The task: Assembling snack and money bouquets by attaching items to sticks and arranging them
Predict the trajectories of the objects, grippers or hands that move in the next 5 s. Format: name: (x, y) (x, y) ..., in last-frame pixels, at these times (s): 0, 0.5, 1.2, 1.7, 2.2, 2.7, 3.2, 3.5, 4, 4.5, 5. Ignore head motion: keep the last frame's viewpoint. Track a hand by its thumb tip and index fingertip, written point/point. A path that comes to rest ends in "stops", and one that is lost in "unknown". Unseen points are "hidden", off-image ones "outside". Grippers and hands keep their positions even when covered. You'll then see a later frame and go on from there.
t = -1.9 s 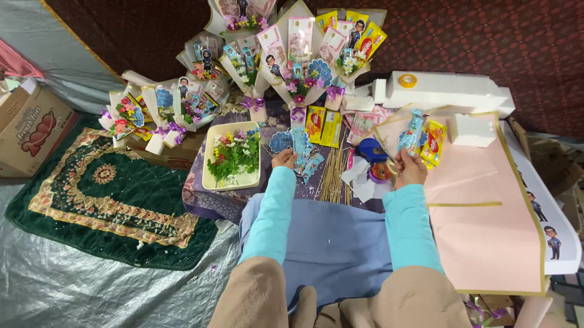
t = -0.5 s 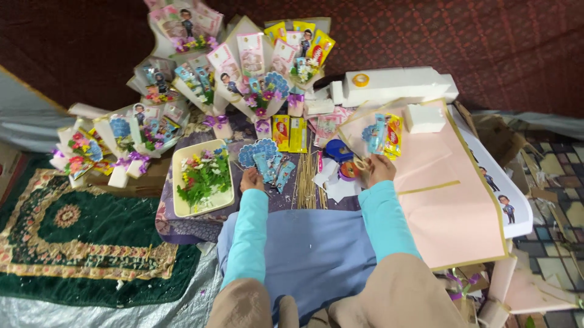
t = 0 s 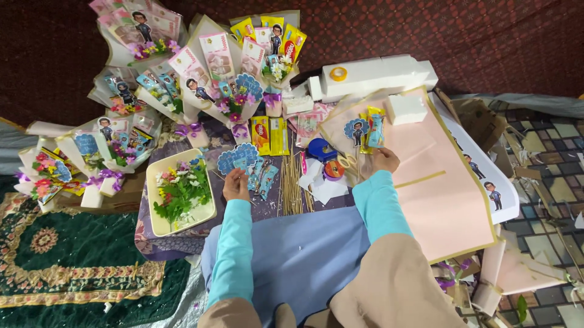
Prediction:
light blue snack packets on sticks: (376, 131) (388, 138) (395, 143) stops
small smooth white foam block: (315, 88) (315, 88) (315, 88) (315, 88) (315, 88) (315, 88) (316, 91) (318, 94) (325, 105) (321, 123) (305, 142)
rough white foam piece: (297, 105) (297, 105) (297, 105) (311, 109) (320, 124) (326, 123) stops
left hand: (242, 176)/(239, 168) (270, 173)/(270, 167) (299, 132)/(297, 121) (303, 115)/(300, 103) (309, 121)/(304, 120) (329, 113)/(325, 101) (322, 101)/(299, 96) (323, 106)/(312, 87) (321, 126)/(309, 98) (320, 139)/(313, 124) (298, 141)/(297, 143)
right hand: (374, 149)/(379, 148) (380, 147)/(391, 143) (344, 142)/(343, 138) (340, 139)/(338, 135) (336, 141)/(334, 136) (331, 141)/(330, 132) (333, 137)/(332, 130) (333, 133)/(332, 127) (336, 123)/(352, 115) (325, 138)/(329, 123) (326, 143)/(319, 137)

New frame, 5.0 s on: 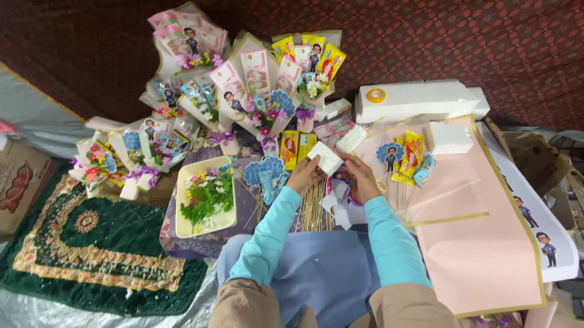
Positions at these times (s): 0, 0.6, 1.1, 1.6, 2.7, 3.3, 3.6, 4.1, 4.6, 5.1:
small smooth white foam block: (325, 159) (313, 191) (316, 194) (320, 189) (308, 191) (280, 182) (289, 185) (294, 187) (300, 191) (302, 191)
blue tape dispenser: (347, 170) (347, 170) (347, 170) (347, 170) (347, 170) (347, 170) (347, 170) (369, 159) (370, 152) (372, 153)
left hand: (319, 156)/(319, 157) (315, 196)/(308, 181) (317, 190)/(316, 180) (299, 178)/(314, 181) (311, 191)/(306, 182) (282, 174)/(277, 172) (294, 181)/(287, 177) (300, 181)/(287, 175) (304, 187)/(295, 182) (306, 189)/(296, 183)
right hand: (347, 161)/(342, 154) (340, 183)/(338, 179) (329, 183)/(330, 175) (336, 178)/(337, 177) (406, 166)/(406, 166) (413, 168)/(413, 169) (361, 169)/(370, 160) (360, 167)/(376, 149) (360, 160)/(376, 145) (342, 152)/(343, 147)

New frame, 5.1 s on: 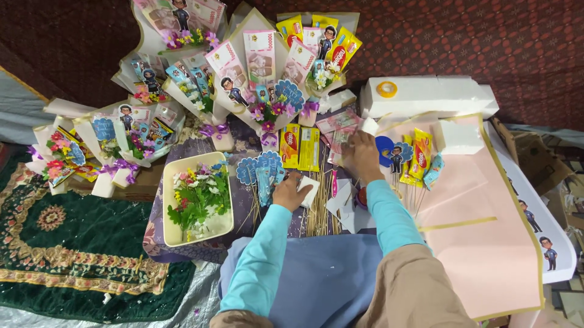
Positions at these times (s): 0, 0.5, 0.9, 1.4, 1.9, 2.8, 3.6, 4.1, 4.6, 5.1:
small smooth white foam block: (308, 191) (309, 185) (312, 173) (321, 167) (313, 163) (314, 164) (313, 159) stops
rough white foam piece: (369, 128) (361, 128) (359, 130) (353, 104) (348, 93) stops
left hand: (309, 186)/(297, 179) (309, 178)/(297, 172) (312, 166)/(300, 163) (323, 157)/(311, 156) (313, 155)/(301, 155) (314, 154)/(302, 155) (315, 148)/(303, 150) stops
right hand: (348, 146)/(349, 141) (346, 151)/(353, 139) (346, 153)/(347, 139) (338, 121)/(339, 106) (330, 101)/(334, 99) (319, 110)/(328, 109) (316, 117)/(317, 106) (313, 119)/(314, 109) (313, 111)/(321, 100) (317, 113)/(324, 103)

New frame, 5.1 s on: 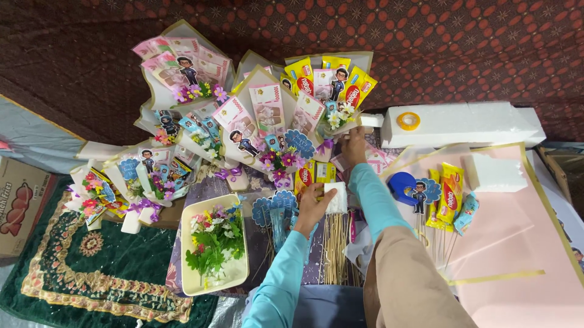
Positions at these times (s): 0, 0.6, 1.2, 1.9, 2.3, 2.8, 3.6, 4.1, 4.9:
small smooth white foam block: (336, 198) (326, 197) (320, 210) stops
pile of pink banknotes: (376, 159) (376, 159) (371, 197) (342, 185) (358, 193) (357, 175) (374, 181) (363, 169) (375, 168)
left hand: (336, 189)/(323, 186) (325, 188)/(315, 183) (318, 202)/(309, 194) (331, 208)/(320, 193) (365, 207)/(362, 192) (395, 195)/(381, 177) (378, 179)/(356, 173) (394, 192)/(385, 177) (375, 172)/(368, 172)
right hand: (339, 141)/(346, 130) (361, 165)/(363, 167) (360, 197)/(376, 173) (346, 169)/(352, 155) (393, 193)/(397, 185) (405, 198)/(407, 191) (405, 195)/(405, 190) (407, 195)/(410, 190) (408, 181)/(409, 178)

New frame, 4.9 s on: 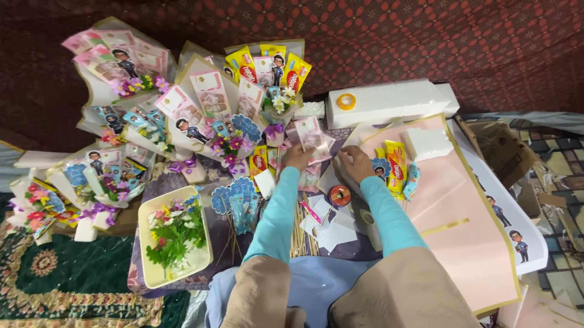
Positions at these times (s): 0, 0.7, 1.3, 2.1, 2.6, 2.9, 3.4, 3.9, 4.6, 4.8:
pink banknote on a stick: hidden (324, 150) (303, 133) (319, 126) (337, 132) (383, 143) (387, 162) (388, 183) stops
pink banknote in a clear sleeve: hidden hidden hidden hidden (324, 200) (324, 200) (324, 200) (324, 200) (320, 210) (291, 264)
pile of pink banknotes: (310, 144) (302, 146) (295, 157) stops
thin wooden skewer: hidden hidden hidden hidden hidden hidden (292, 200) (293, 207) (295, 212) hidden
left hand: (313, 150)/(309, 152) (304, 174)/(298, 167) (294, 171)/(294, 171) (299, 186)/(301, 182) (313, 204)/(313, 199) (296, 201)/(297, 196) (270, 200)/(271, 195) (270, 208)/(272, 202) (280, 214)/(280, 206) (304, 229)/(283, 197)
right hand: (340, 153)/(342, 151) (336, 160)/(343, 155) (306, 166)/(308, 165) (312, 155)/(314, 154) (330, 159)/(331, 156) (373, 165)/(381, 157) (376, 164)/(379, 163) (351, 170)/(358, 148) (346, 164)/(340, 158) (328, 177)/(329, 161)

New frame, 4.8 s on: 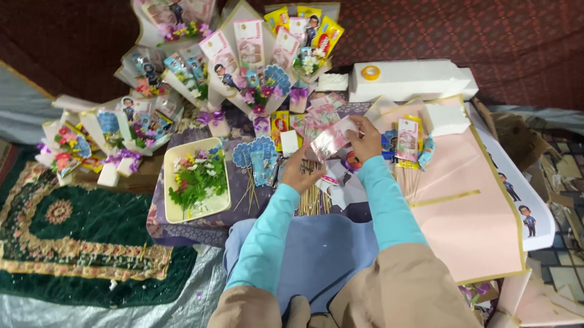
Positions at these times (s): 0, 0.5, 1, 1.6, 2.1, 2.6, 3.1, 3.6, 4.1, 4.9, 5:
pink banknote in a clear sleeve: (334, 138) (314, 144) (306, 134) (272, 131) (266, 133) (266, 137) (272, 139) (274, 140) (264, 130) (298, 142) (308, 148)
thin wooden skewer: hidden hidden hidden (307, 168) (311, 165) (312, 164) (330, 147) (346, 130) (321, 138) hidden hidden
left hand: (325, 172)/(308, 144) (300, 156)/(304, 157) (300, 153)/(292, 152) (283, 153)/(279, 148) (278, 153)/(273, 149) (278, 156)/(273, 151) (283, 156)/(279, 153) (286, 157)/(281, 152) (278, 141)/(276, 139) (308, 151)/(288, 121) (311, 161)/(293, 131)
right hand: (349, 134)/(351, 119) (341, 140)/(338, 140) (341, 140)/(342, 125) (328, 166)/(333, 167) (323, 156)/(333, 164) (323, 161)/(335, 161) (330, 139)/(335, 137) (352, 122)/(357, 118) (335, 145)/(341, 147) (321, 148)/(319, 142) (315, 150)/(316, 142)

